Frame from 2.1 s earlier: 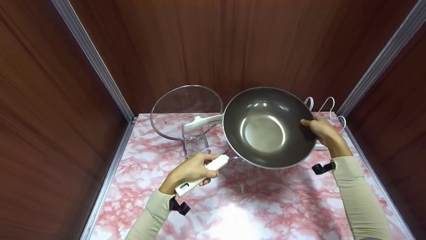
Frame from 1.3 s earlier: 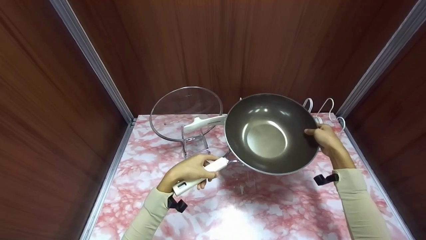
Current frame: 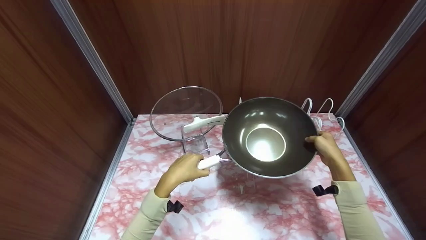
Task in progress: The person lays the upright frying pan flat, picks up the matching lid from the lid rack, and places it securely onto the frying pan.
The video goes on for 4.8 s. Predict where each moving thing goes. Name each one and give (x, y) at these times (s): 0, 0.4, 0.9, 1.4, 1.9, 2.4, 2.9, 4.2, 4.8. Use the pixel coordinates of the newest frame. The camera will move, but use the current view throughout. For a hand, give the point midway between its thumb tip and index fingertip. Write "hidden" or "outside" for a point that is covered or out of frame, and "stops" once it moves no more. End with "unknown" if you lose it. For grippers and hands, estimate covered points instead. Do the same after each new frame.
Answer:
dark frying pan with white handle: (268, 139) (266, 142) (265, 145) (263, 149) (263, 154) (261, 158) (261, 161) (258, 169) (258, 171)
left hand: (208, 168) (204, 168) (200, 168) (198, 170) (196, 172) (195, 175) (194, 178) (194, 182) (195, 184)
right hand: (307, 135) (306, 140) (306, 146) (304, 150) (304, 156) (302, 161) (302, 165) (297, 174) (296, 177)

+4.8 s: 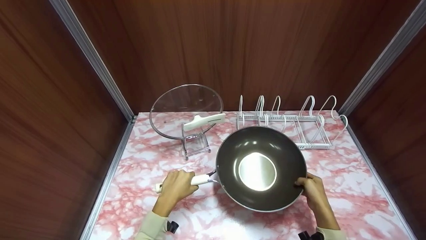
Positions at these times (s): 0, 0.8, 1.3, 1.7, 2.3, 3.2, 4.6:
right hand: (298, 176) (298, 179) (297, 181) (296, 182) stops

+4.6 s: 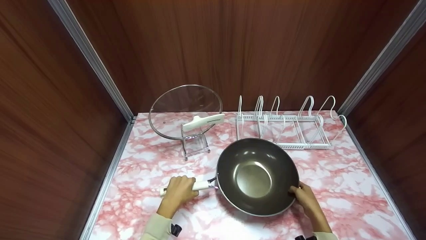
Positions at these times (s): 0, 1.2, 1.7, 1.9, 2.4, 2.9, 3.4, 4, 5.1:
left hand: (196, 188) (202, 185) (197, 179) (195, 177) (190, 174) (183, 168) (179, 158) (178, 149) (179, 138)
right hand: (293, 183) (296, 180) (301, 177) (302, 175) (298, 167) (282, 157) (266, 149) (253, 138) (233, 133)

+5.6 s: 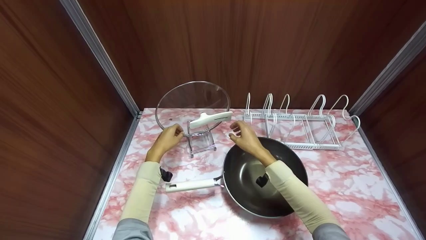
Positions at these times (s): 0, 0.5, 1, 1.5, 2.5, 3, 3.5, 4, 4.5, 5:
left hand: (187, 130) (189, 129) (193, 132) (197, 134) stops
right hand: (234, 129) (229, 124) (227, 120) (223, 118) (217, 117) stops

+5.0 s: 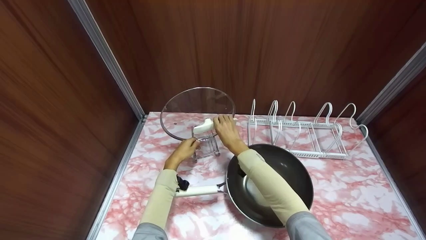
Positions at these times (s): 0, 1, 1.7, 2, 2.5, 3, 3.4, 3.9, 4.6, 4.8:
glass lid with white handle: (198, 114) (198, 114) (197, 112) (197, 110) (199, 109) (200, 106) (200, 104) (199, 104) (200, 101) (202, 99)
right hand: (220, 121) (219, 121) (220, 119) (220, 118) (222, 117) (222, 115) (223, 114) (222, 113) (225, 111) (227, 110)

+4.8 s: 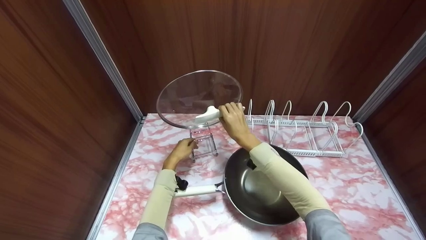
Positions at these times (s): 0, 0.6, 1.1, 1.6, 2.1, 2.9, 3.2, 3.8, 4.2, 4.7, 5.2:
glass lid with white handle: (200, 99) (205, 96) (207, 95) (210, 95) (212, 100) (218, 112) (220, 117) (224, 122) (226, 126) (228, 130) (232, 133)
left hand: (201, 141) (201, 141) (201, 141) (200, 141) (198, 141) (197, 141) (195, 143) (198, 143) (198, 153) (201, 172) (203, 189)
right hand: (224, 110) (230, 106) (232, 107) (235, 108) (235, 112) (241, 118) (244, 120) (248, 123) (250, 125) (252, 128) (256, 131)

